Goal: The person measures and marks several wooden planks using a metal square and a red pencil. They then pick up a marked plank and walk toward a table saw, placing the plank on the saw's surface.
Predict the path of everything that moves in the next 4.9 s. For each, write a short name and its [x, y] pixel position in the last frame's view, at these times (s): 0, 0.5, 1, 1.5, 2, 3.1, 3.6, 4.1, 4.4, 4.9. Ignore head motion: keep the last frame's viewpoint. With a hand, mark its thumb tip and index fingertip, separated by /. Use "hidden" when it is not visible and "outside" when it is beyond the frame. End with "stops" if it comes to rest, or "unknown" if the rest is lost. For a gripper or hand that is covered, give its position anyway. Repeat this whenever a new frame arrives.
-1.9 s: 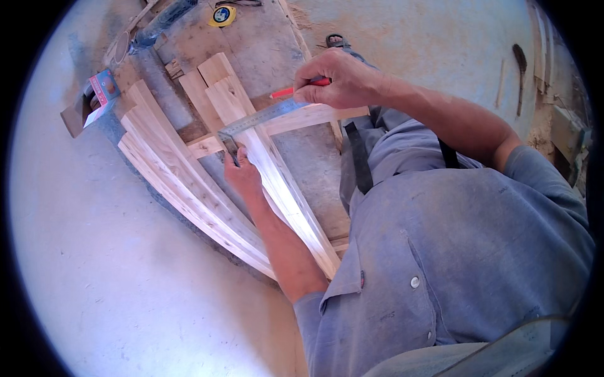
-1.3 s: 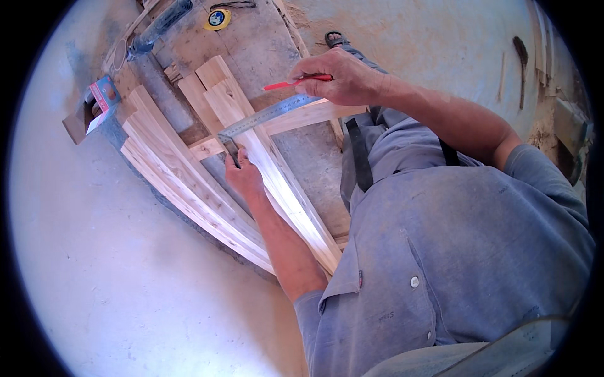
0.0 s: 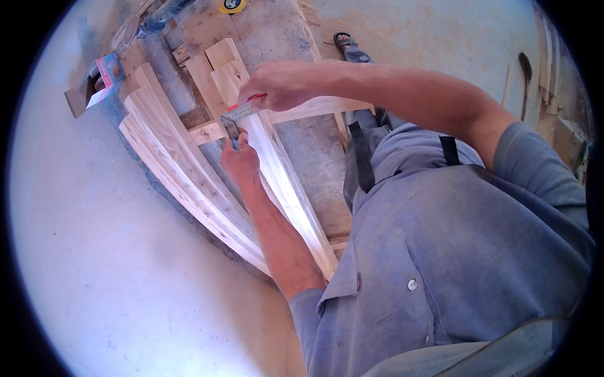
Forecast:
metal try square: [245, 110] [262, 106] [263, 131] [259, 122] [259, 124] [257, 122] [257, 124] [331, 87] [329, 81] [341, 96]
red pencil: [247, 102] [298, 67] [254, 44] [220, 53] [219, 53] [218, 54] [219, 55] [320, 38] [336, 24] [362, 56]
left hand: [243, 134]/[238, 139] [245, 140]/[237, 144] [291, 169]/[280, 176] [298, 155]/[295, 162] [294, 159]/[288, 167] [294, 160]/[288, 166] [295, 158]/[291, 163] [350, 127]/[355, 129] [338, 100]/[343, 100] [340, 141]/[329, 130]
right hand: [260, 104]/[253, 103] [323, 82]/[313, 79] [272, 64]/[255, 54] [235, 62]/[221, 62] [237, 62]/[223, 64] [243, 64]/[225, 67] [240, 63]/[225, 65] [342, 42]/[333, 44] [369, 48]/[355, 38] [393, 75]/[378, 64]

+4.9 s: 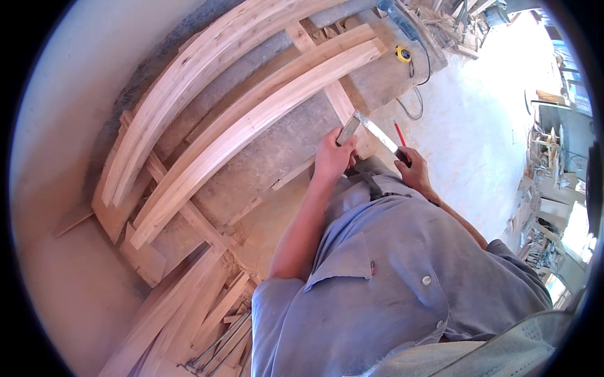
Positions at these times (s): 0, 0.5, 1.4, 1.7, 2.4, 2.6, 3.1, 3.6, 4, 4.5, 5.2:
metal try square: [376, 132] [333, 166] [374, 205] [399, 154] [425, 130] [427, 121] [420, 87] [379, 121] [364, 139] [314, 146] [374, 156]
red pencil: [401, 139] [363, 158] [404, 184] [416, 164] [428, 125] [431, 115] [436, 92] [376, 87] [337, 47] [336, 74] [365, 83]
curved wooden plank with dark knots: [236, 134] [236, 134] [236, 134] [236, 134] [264, 112] [268, 118] [260, 117] [276, 101] [260, 116] [242, 147] [305, 155]
left hand: [355, 139]/[349, 131] [356, 186]/[352, 182] [398, 197]/[397, 190] [396, 188]/[397, 178] [320, 88]/[326, 61] [321, 95]/[329, 72] [296, 107]/[288, 92] [389, 96]/[387, 90] [361, 125]/[360, 122] [309, 136]/[304, 129] [362, 165]/[354, 159]
right hand: [398, 163]/[400, 151] [375, 174]/[373, 170] [411, 201]/[409, 195] [422, 180]/[420, 179] [442, 159]/[440, 161] [444, 148]/[442, 150] [447, 104]/[443, 103] [409, 97]/[398, 94] [371, 77]/[351, 58] [374, 92]/[353, 80] [400, 102]/[385, 94]

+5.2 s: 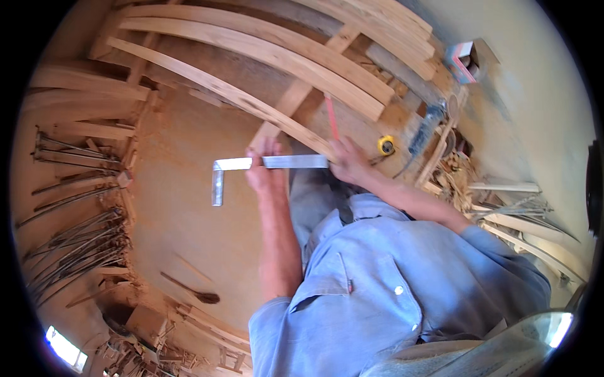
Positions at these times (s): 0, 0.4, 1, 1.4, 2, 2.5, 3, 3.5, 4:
metal try square: [264, 162] [257, 175] [276, 184] [274, 184] stops
red pencil: [332, 118] [320, 125] [309, 117] [325, 101] [369, 83] [328, 98] [317, 99] stops
curved wooden plank with dark knots: [222, 89] [224, 95] [227, 96] [232, 97] stops
left hand: [247, 152]/[252, 144] [235, 175]/[236, 170] [281, 161]/[279, 158] [286, 154]/[285, 153] stops
right hand: [335, 163]/[332, 142] [323, 151]/[318, 132] [315, 145]/[308, 127] [326, 113]/[323, 104] [344, 86]/[343, 90] [310, 108]/[309, 112] [296, 121]/[300, 122] [300, 123]/[305, 123] [301, 127]/[301, 126]

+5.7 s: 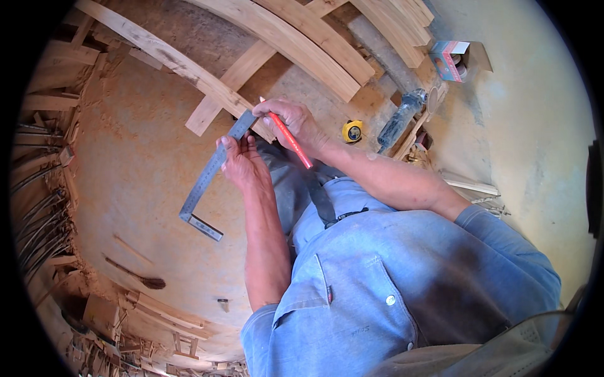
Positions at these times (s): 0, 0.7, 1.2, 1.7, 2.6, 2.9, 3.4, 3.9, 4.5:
metal try square: [211, 167] [210, 166] [208, 167] [210, 164] [209, 164] [209, 164] [206, 169] [199, 188] [205, 243]
red pencil: [288, 136] [287, 141] [285, 141] [281, 138] [277, 133] [277, 133] [276, 133] [300, 158] [317, 155]
left hand: [223, 138]/[222, 135] [222, 137]/[225, 136] [222, 137]/[222, 134] [222, 136]/[224, 135] [223, 137]/[226, 133] [222, 137]/[226, 134] [224, 137]/[227, 134] [227, 168]/[228, 161] [239, 211]/[221, 203]
right hand: [266, 119]/[260, 112] [268, 125]/[258, 117] [267, 128]/[259, 120] [262, 127]/[254, 114] [258, 122]/[253, 114] [258, 121]/[253, 113] [257, 121]/[253, 113] [266, 147]/[266, 144] [264, 177]/[264, 165]

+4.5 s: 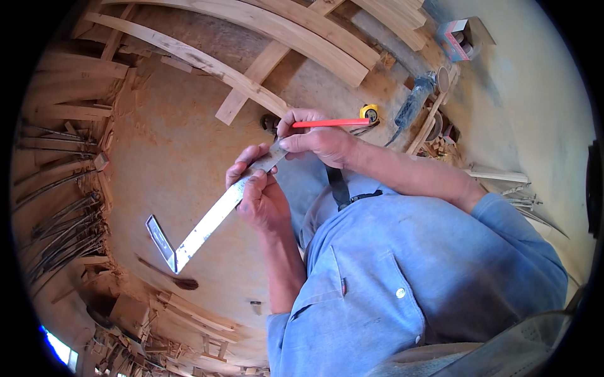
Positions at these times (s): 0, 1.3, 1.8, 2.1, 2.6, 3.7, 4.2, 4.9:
metal try square: [226, 203] [235, 202] [234, 200] [234, 198] [233, 196] [235, 152] [234, 152] [231, 155]
red pencil: [327, 123] [321, 122] [319, 119] [320, 117] [318, 115] [320, 116] [309, 108] [297, 103]
left hand: [259, 174]/[242, 164] [263, 168]/[254, 161] [263, 166]/[254, 156] [263, 163]/[254, 155] [264, 158]/[254, 149] [252, 112]/[246, 112] stops
right hand: [281, 144]/[281, 135] [281, 146]/[280, 139] [283, 144]/[278, 139] [282, 141]/[280, 136] [281, 138]/[280, 133] [286, 117]/[287, 114] [282, 109]/[281, 103] [275, 106]/[272, 99]

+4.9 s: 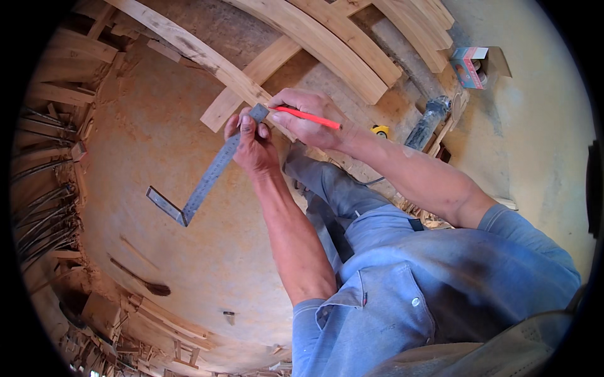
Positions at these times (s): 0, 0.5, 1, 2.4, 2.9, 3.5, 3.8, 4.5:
metal try square: [215, 170] [213, 167] [237, 204] outside [330, 53] [341, 77] [342, 80] [318, 48]
red pencil: [305, 116] [297, 110] [329, 155] [270, 190] [196, 174] [238, 147] [251, 139] [225, 108]
left hand: [245, 118]/[233, 115] [243, 115]/[230, 113] [286, 168]/[273, 161] [239, 51]/[245, 48] [300, 105]/[310, 104] [305, 119]/[314, 123] [305, 120]/[315, 124] [272, 92]/[281, 98]
right hand: [278, 117]/[274, 107] [272, 114]/[270, 109] [306, 148]/[305, 137] [264, 173]/[281, 175] [198, 152]/[217, 159] [261, 140]/[273, 143] [273, 133]/[280, 140] [243, 102]/[241, 105]

